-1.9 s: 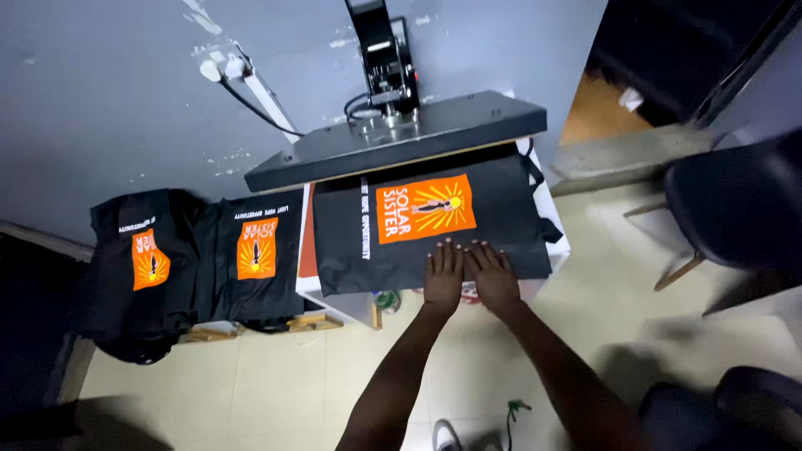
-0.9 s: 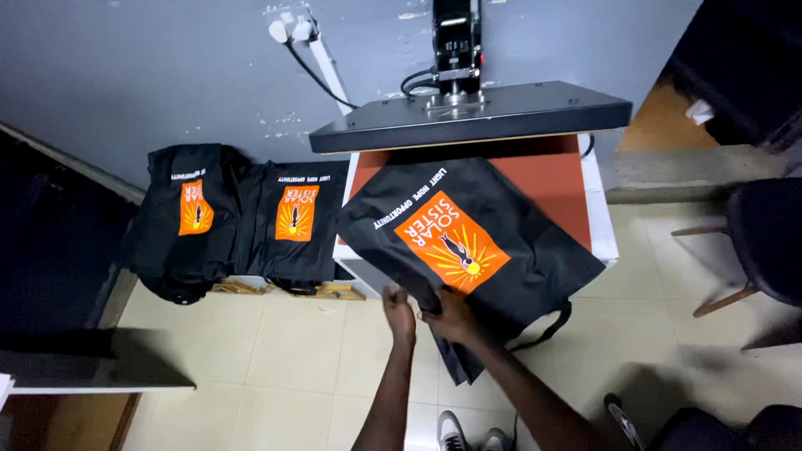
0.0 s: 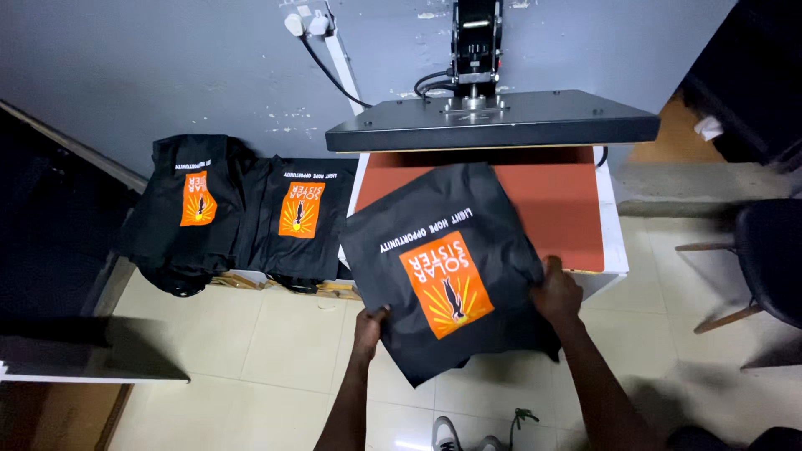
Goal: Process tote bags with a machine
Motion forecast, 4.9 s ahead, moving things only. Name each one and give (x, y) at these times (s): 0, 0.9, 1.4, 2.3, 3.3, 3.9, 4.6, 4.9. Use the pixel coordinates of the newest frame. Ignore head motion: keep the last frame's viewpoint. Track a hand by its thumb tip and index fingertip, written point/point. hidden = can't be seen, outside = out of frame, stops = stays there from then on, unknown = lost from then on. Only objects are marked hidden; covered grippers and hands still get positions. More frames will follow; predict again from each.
black tote bag with orange logo: (447, 273) (435, 283) (387, 298) (211, 273) (169, 204) (197, 195) stops
left hand: (388, 308)/(387, 303) (358, 290)/(355, 284) (297, 305)/(293, 292) (93, 297)/(86, 289) (97, 186)/(98, 185) (173, 199)/(178, 185) (205, 203)/(210, 189) (221, 187)/(235, 185)
right hand: (531, 280)/(541, 268) (515, 284)/(511, 268) (448, 277)/(448, 257) (241, 237)/(246, 227) (194, 172)/(194, 170) (184, 209)/(203, 201) (213, 218)/(228, 215) (249, 222)/(263, 216)

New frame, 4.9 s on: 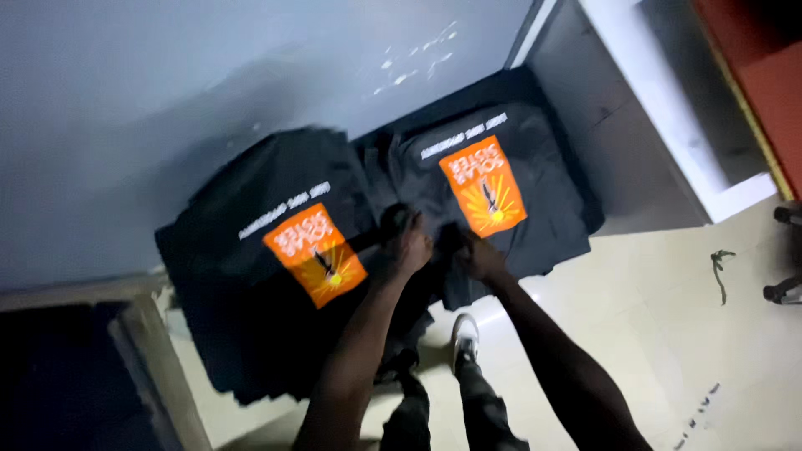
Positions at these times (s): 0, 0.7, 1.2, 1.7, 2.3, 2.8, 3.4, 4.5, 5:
black tote bag with orange logo: (484, 190) (499, 200) (533, 220) (554, 274) (737, 335) outside outside outside outside
left hand: (430, 227)/(423, 211) (435, 183)/(409, 183) (456, 191)/(447, 171) (491, 178)/(443, 148) (745, 164)/(696, 153) (778, 189)/(742, 195) outside outside outside
right hand: (454, 251)/(457, 231) (446, 245)/(442, 232) (595, 207)/(598, 202) (752, 217)/(750, 225) outside outside outside outside outside

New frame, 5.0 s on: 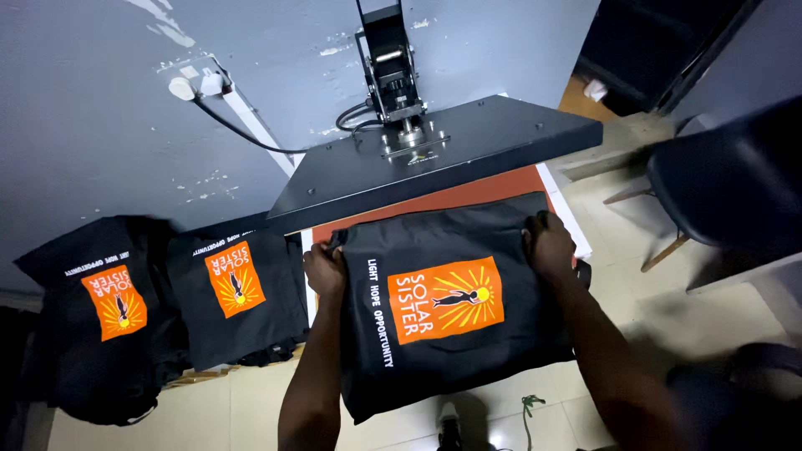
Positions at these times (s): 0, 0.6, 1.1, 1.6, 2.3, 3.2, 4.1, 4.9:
black tote bag with orange logo: (447, 301) (453, 295) (463, 299) (459, 275) (469, 257) (446, 253) (462, 248) (465, 249)
left hand: (339, 246)/(324, 250) (347, 330)/(351, 332) (351, 323)/(349, 328) (341, 294)/(335, 294) (348, 270)/(349, 262) (361, 293)/(346, 294) (363, 301)/(344, 285) (357, 291)/(351, 290)
right hand: (523, 229)/(529, 222) (540, 242)/(556, 220) (565, 292)/(564, 303) (570, 236)/(578, 249) (582, 242)/(591, 221) (559, 277)/(577, 279) (585, 258)/(596, 246) (581, 254)/(578, 238)

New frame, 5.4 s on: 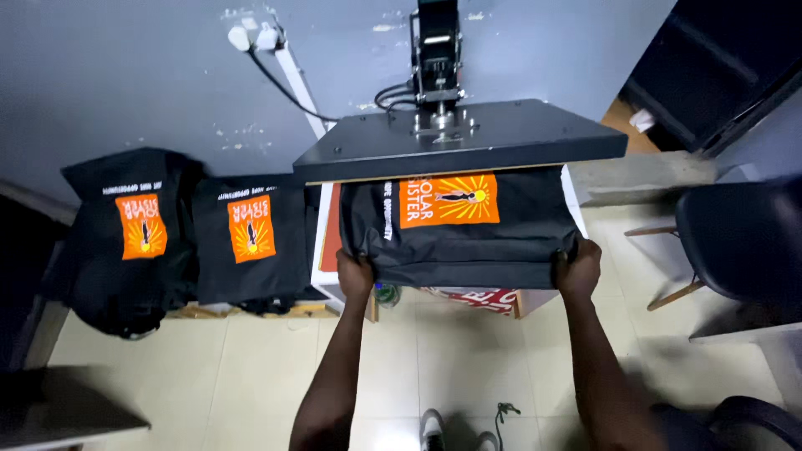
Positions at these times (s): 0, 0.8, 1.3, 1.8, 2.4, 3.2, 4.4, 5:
black tote bag with orange logo: (454, 219) (449, 213) (452, 220) (453, 223) (451, 224) (454, 287) stops
black heat press lid with lever handle: (449, 138) (449, 138) (449, 138) (449, 138) (449, 138) (449, 138) (445, 191) (443, 211)
left hand: (358, 256)/(349, 254) (361, 258)/(350, 255) (349, 258)/(345, 265) (362, 273)/(346, 248) (351, 281)/(355, 253) (481, 221)/(499, 183) (437, 51)/(433, 47) (446, 235)/(436, 244)
right hand: (560, 253)/(573, 237) (529, 255)/(540, 250) (541, 267)/(549, 246) (533, 277)/(541, 250) (529, 281)/(541, 251) (492, 210)/(479, 166) (452, 68)/(452, 62) (442, 241)/(459, 242)

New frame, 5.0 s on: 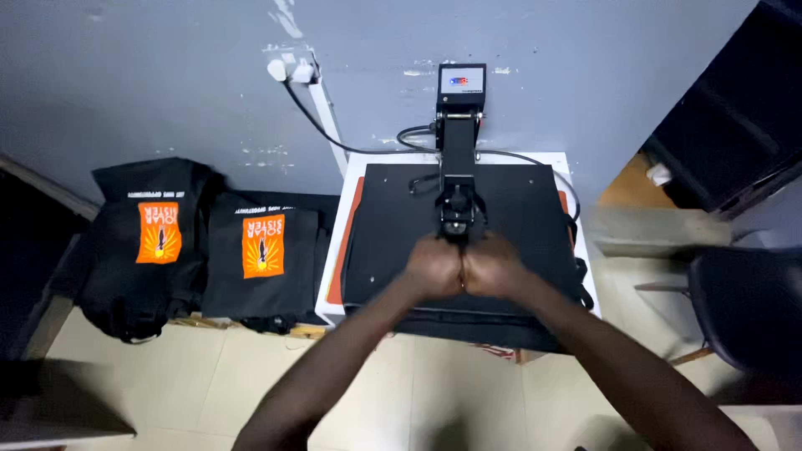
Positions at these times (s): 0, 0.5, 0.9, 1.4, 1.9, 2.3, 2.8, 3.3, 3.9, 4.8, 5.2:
black heat press lid with lever handle: (459, 236) (454, 221) (454, 220) (455, 220) (454, 219) (457, 218) (455, 218) (456, 217) (457, 219) (454, 224) (455, 228)
left hand: (461, 265)/(450, 273) (456, 277)/(450, 278) (454, 275)/(446, 272) (460, 272)/(452, 263) (457, 269)/(448, 267) (467, 266)/(464, 248) (460, 265)/(458, 251) (459, 270)/(450, 266) (459, 273)/(457, 231) (452, 195)/(442, 219) (460, 190)/(442, 205)
right hand: (456, 271)/(474, 274) (447, 274)/(457, 281) (451, 278)/(456, 276) (451, 272)/(455, 271) (448, 264)/(452, 265) (451, 266)/(456, 267) (447, 267)/(453, 264) (450, 267)/(454, 264) (448, 275)/(453, 269) (458, 192)/(460, 216) (452, 183)/(462, 193)

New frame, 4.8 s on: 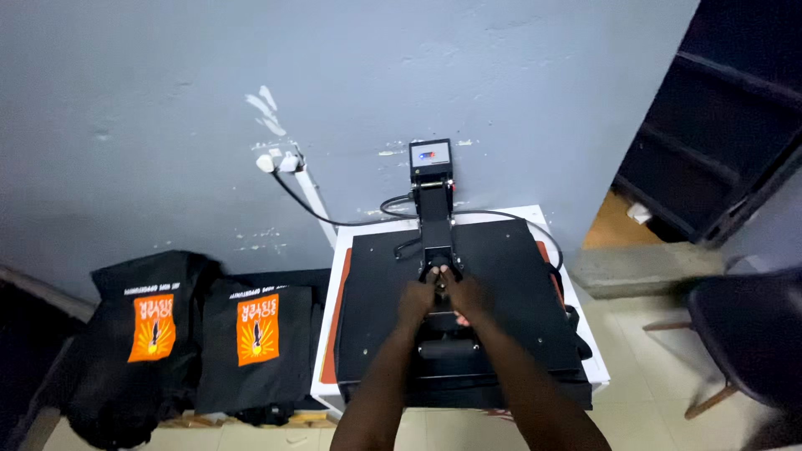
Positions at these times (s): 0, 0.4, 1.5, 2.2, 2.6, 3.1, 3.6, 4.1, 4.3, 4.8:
black tote bag with orange logo: (457, 395) (457, 395) (457, 395) (457, 395) (457, 395) (454, 318) (458, 331) (452, 363) (454, 361) (452, 375)
black heat press lid with lever handle: (447, 298) (449, 302) (431, 244) (437, 243) (445, 241) stops
left hand: (438, 270)/(432, 294) (446, 264)/(432, 281) (402, 30)/(403, 20) (394, 45)/outside (448, 201)/(445, 181) (471, 399)/(462, 342) (478, 407)/(468, 362) (420, 437)/(427, 416) (405, 436)/(388, 405) (398, 436)/(399, 423)
right hand: (443, 268)/(449, 290) (437, 259)/(449, 267) (426, 56)/(417, 25) (434, 54)/outside (438, 211)/(442, 201) (513, 382)/(492, 346) (499, 404)/(504, 409) (460, 387)/(468, 358) (472, 389)/(469, 360) (478, 373)/(487, 357)

